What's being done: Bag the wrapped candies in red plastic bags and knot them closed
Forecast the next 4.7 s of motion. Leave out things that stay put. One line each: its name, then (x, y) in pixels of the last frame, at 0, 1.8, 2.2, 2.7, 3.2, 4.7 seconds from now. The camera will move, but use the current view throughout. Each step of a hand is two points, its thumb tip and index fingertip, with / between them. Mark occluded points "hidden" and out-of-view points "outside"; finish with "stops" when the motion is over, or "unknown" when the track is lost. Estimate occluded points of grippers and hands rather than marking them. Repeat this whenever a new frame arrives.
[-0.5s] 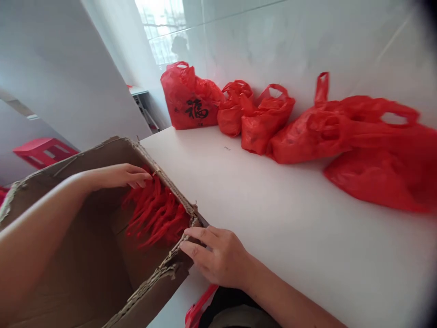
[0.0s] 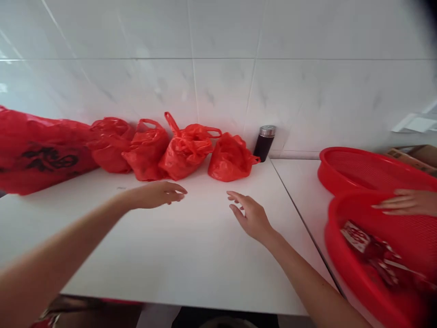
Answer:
red plastic bag: hidden (219, 196) (221, 196) (203, 202) (205, 203) (209, 223)
left hand: (184, 196)/(185, 193) (206, 167)/(209, 168) (212, 207)/(209, 183) (183, 199)/(188, 204) (169, 218)/(167, 208) (179, 213)/(185, 206)
right hand: (234, 205)/(227, 191) (241, 197)/(240, 187) (240, 201)/(237, 194) (234, 202)/(232, 193) (248, 201)/(242, 190) (237, 241)/(219, 215)

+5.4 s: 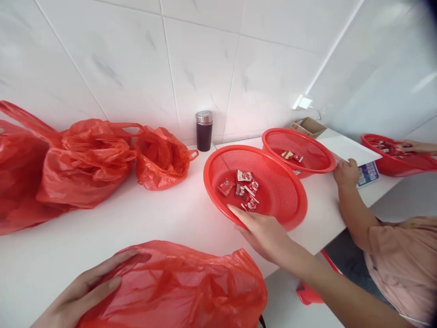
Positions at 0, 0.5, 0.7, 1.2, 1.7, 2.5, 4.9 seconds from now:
red plastic bag: (176, 256) (195, 253) (199, 252) (201, 249) (202, 246) (188, 249) (104, 254)
red plastic colander basket: (255, 187) (242, 177) stops
bunch of wrapped candies: (245, 189) (245, 189) (230, 177) (233, 179) (220, 194) (191, 229) hidden
right hand: (238, 228)/(228, 208) (231, 164)/(231, 163) (230, 166)/(234, 171) (228, 178)/(231, 178) unknown

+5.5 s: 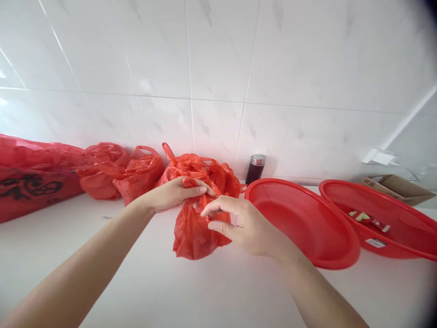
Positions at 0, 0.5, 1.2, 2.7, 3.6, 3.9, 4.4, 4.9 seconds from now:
red plastic bag: (197, 230) (196, 231) (200, 233) (207, 244) (188, 256) (192, 254) (211, 255) (219, 245)
left hand: (209, 189)/(215, 199) (191, 198)/(208, 189) (200, 203)/(211, 188) (199, 225)/(204, 220) (167, 239)/(172, 252) (177, 244)/(176, 237) (166, 242)/(170, 250) (214, 256)/(214, 234)
right hand: (214, 208)/(209, 204) (205, 200)/(201, 196) (217, 194)/(219, 192) (222, 230)/(220, 220) (220, 221)/(219, 228) (209, 243)/(212, 228) (229, 237)/(228, 236) (235, 233)/(232, 229)

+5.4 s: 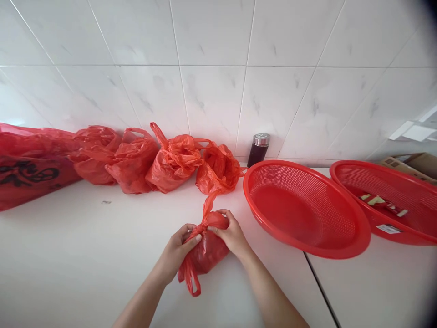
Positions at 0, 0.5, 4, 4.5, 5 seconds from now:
red plastic colander basket: (305, 209) (305, 209) (305, 209) (343, 207) (388, 206)
red plastic colander basket: (387, 201) (387, 201) outside (370, 201) (284, 214)
bunch of wrapped candies: (382, 204) (382, 204) (431, 182) (348, 200) (283, 215)
left hand: (201, 233)/(201, 232) (196, 232)/(200, 230) (257, 212)/(247, 206) unknown
right hand: (209, 227)/(215, 214) (215, 219)/(215, 218) outside unknown

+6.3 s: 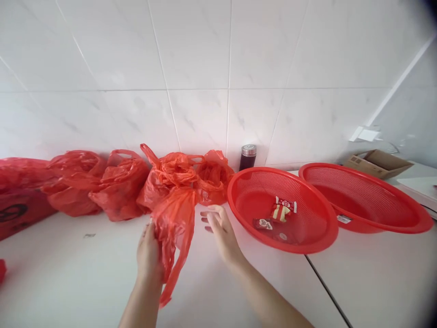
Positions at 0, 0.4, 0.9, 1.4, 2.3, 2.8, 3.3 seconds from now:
red plastic bag: hidden (189, 254) (199, 271) (220, 292) (265, 315) (260, 300) (256, 288)
bunch of wrapped candies: (281, 211) (281, 211) (281, 211) (281, 211) (281, 211) (276, 211) (278, 193)
right hand: (205, 218)/(204, 207) (226, 232)/(228, 223) (224, 260)/(218, 246) (262, 282)/(255, 254) (330, 325)/(296, 292) (278, 225)/(265, 203) (273, 201)/(270, 193)

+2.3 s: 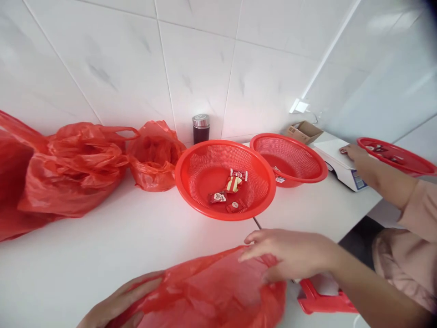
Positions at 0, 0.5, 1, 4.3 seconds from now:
red plastic bag: (208, 293) (206, 278) (204, 266) (127, 277)
bunch of wrapped candies: (234, 185) (228, 184) (226, 167) (142, 309)
right hand: (262, 278)/(239, 258) (230, 198)/(219, 178) (222, 176)/(220, 168) (195, 153)/(181, 156)

